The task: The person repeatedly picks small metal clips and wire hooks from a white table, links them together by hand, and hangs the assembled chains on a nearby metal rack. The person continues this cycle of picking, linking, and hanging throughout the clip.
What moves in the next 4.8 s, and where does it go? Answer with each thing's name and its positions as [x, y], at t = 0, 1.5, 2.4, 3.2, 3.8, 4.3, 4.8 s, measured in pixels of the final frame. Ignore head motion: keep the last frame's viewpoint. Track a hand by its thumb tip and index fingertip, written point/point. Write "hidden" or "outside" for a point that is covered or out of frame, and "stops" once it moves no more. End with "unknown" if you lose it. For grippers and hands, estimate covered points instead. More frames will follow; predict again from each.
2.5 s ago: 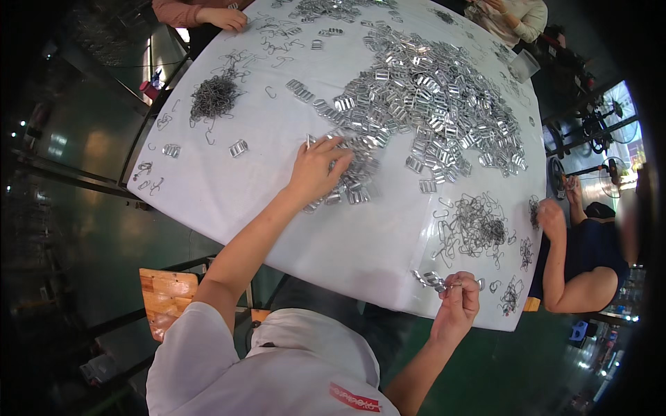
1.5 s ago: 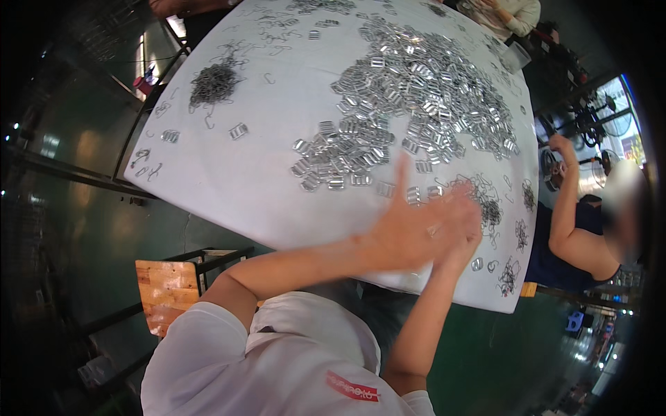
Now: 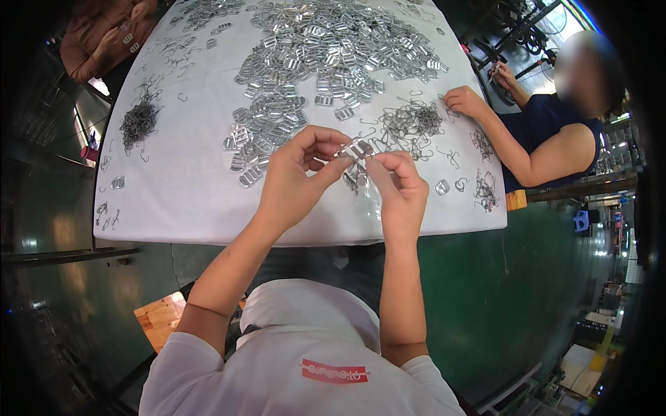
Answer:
chain of linked metal clips: [355, 175] [361, 149] [407, 206] [396, 260] [401, 251] [399, 253] [391, 274]
silver metal clip: hidden hidden [320, 148] [386, 212] [411, 235] [407, 247] hidden
left hand: [347, 161]/[345, 141] [347, 149]/[348, 133] [324, 137]/[327, 123] [390, 212]/[389, 195] [403, 244]/[399, 231] [399, 244]/[403, 235] [383, 275]/[389, 271]
right hand: [368, 164]/[369, 162] [398, 146]/[393, 144] [443, 199]/[441, 194] [409, 260]/[409, 258] [413, 247]/[409, 244] [397, 255]/[402, 244] [381, 166]/[387, 168]

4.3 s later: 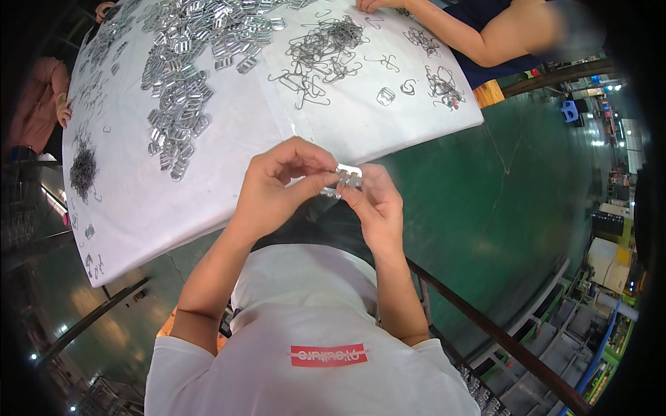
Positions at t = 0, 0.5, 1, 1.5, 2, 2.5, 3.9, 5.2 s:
chain of linked metal clips: [338, 187] [336, 215] [326, 214] [337, 209] [341, 207] [329, 208] [337, 200] [322, 223]
wire hook: hidden [305, 101] [318, 110] [360, 216] [358, 202] hidden hidden hidden
left hand: [329, 178]/[330, 165] [327, 220]/[332, 212] [322, 221]/[325, 206] [328, 216]/[330, 200] [337, 216]/[337, 198] [210, 127]/[205, 118] [330, 186]/[329, 164] [327, 228]/[337, 215]
right hand: [342, 190]/[344, 176] [309, 100]/[318, 100] [320, 105]/[320, 107] [368, 213]/[367, 207] [365, 216]/[365, 208] [365, 202]/[367, 202] [349, 191]/[349, 189] [340, 66]/[348, 63]

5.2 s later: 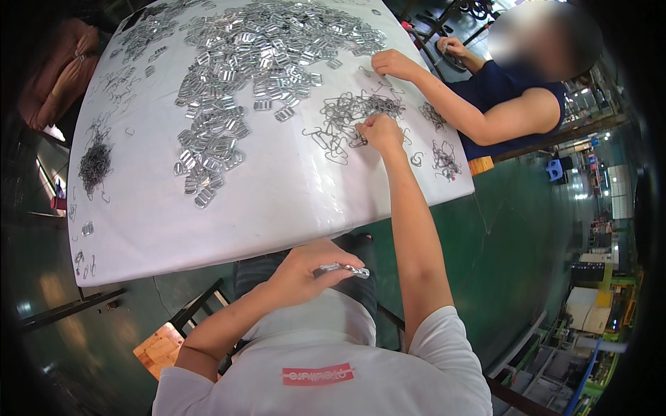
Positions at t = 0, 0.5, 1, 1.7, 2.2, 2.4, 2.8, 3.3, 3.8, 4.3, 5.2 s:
chain of linked metal clips: [346, 270] [343, 261] [356, 257] [360, 260] [350, 254] [339, 258] [345, 261] [339, 252] [354, 241] [347, 241] [339, 259]
silver metal clip: hidden hidden hidden hidden [203, 199] [203, 199] [206, 197] [319, 207] [369, 227] [374, 229] hidden
wire hook: [361, 128] [370, 158] [374, 256] [385, 254] [382, 249] [378, 251] hidden hidden hidden hidden hidden
left hand: [348, 275]/[359, 265] [343, 265]/[352, 252] [351, 264]/[356, 249] [353, 264]/[359, 250] [342, 256]/[347, 243] [244, 207]/[238, 193] [212, 203]/[203, 193] [314, 209]/[310, 197] [356, 231]/[355, 211] [358, 230]/[366, 218] [340, 266]/[348, 259]
right hand: [360, 130]/[367, 128] [371, 148]/[369, 151] [379, 254]/[383, 255] [382, 256]/[383, 253] [380, 251]/[382, 248] [374, 253]/[379, 252] [366, 257]/[370, 255] [356, 244]/[358, 244] [366, 232]/[366, 233] [355, 239]/[360, 237] [315, 141]/[314, 135]

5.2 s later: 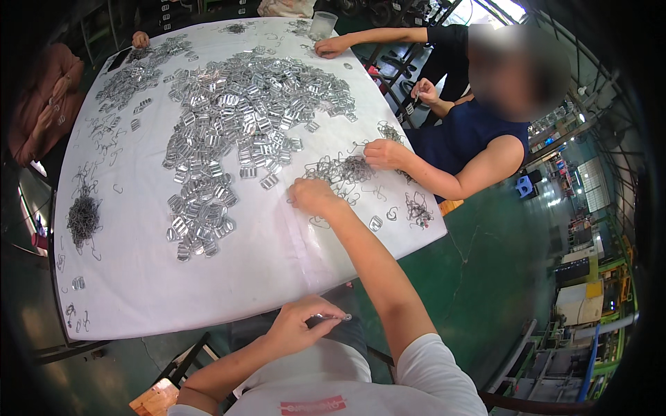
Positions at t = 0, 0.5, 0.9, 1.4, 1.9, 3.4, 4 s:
silver metal clip: hidden hidden hidden hidden hidden [211, 188] [340, 295]
wire hook: hidden [322, 220] [363, 294] [359, 312] hidden hidden hidden
left hand: [335, 322]/[342, 315] [333, 317]/[337, 310] [336, 317]/[340, 310] [342, 319]/[344, 305] [297, 280]/[296, 266] [216, 193]/[210, 184] [337, 303]/[336, 287]
right hand: [297, 204]/[296, 198] [325, 215]/[325, 214] [366, 296]/[369, 289] [356, 322]/[362, 313] [355, 317]/[361, 308] [344, 328]/[346, 322] [347, 318]/[353, 313]

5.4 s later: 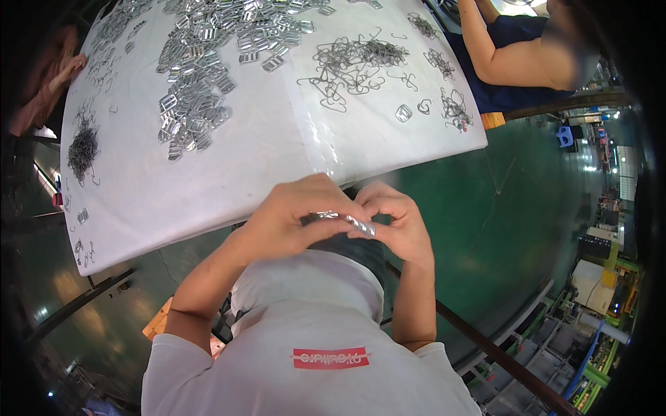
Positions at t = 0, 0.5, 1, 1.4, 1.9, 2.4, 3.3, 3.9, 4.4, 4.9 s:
chain of linked metal clips: [348, 220] [343, 239] [349, 222] [357, 214] [356, 215] [345, 205] [353, 206] [357, 200] [348, 219] [338, 212]
silver metal clip: [273, 63] [273, 63] [273, 63] [273, 63] [273, 63] [291, 89] [354, 184] [366, 196] hidden hidden
wire hook: hidden [321, 75] [326, 118] [377, 217] [381, 215] hidden hidden hidden hidden hidden
left hand: [343, 228]/[359, 218] [343, 244]/[357, 233] [343, 226]/[353, 215] [347, 221]/[356, 206] [355, 221]/[364, 207] [285, 72]/[282, 68] [344, 196]/[339, 175] [347, 199]/[353, 188] [333, 223]/[338, 213] [319, 216]/[318, 206]
right hand: [352, 231]/[354, 218] [323, 77]/[323, 77] [328, 107]/[329, 106] [382, 218]/[383, 212] [378, 218]/[382, 213] [371, 204]/[372, 203] [364, 197]/[368, 194] [356, 201]/[358, 190] [328, 82]/[328, 79] [330, 91]/[330, 90]

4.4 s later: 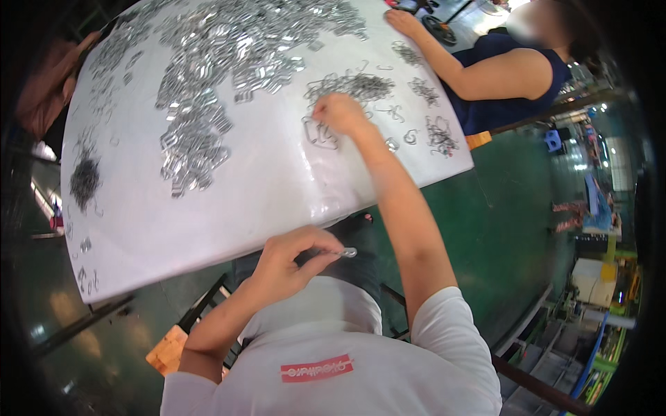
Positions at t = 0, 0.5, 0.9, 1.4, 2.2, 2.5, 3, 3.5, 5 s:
chain of linked metal clips: [343, 253] [333, 246] [340, 239] [344, 239] [328, 241] [328, 249] [336, 242] [339, 236] [341, 234]
silver metal clip: hidden hidden hidden hidden hidden [197, 142] [209, 151] [315, 195] [347, 215]
wire hook: hidden [318, 123] [366, 238] [355, 235] hidden hidden hidden hidden hidden
left hand: [330, 256]/[333, 248] [316, 250]/[315, 242] [325, 245]/[324, 236] [330, 246]/[332, 234] [206, 143]/[203, 133] [202, 150]/[202, 133] [213, 148]/[215, 142] [309, 203]/[307, 181] [339, 224]/[341, 207]
right hand: [319, 118]/[319, 115] [321, 130]/[321, 128] [370, 239]/[372, 233] [354, 242]/[358, 237] [351, 240]/[355, 236] [350, 243]/[354, 238] [351, 242]/[355, 239] [348, 232]/[352, 229] [349, 230]/[353, 226]

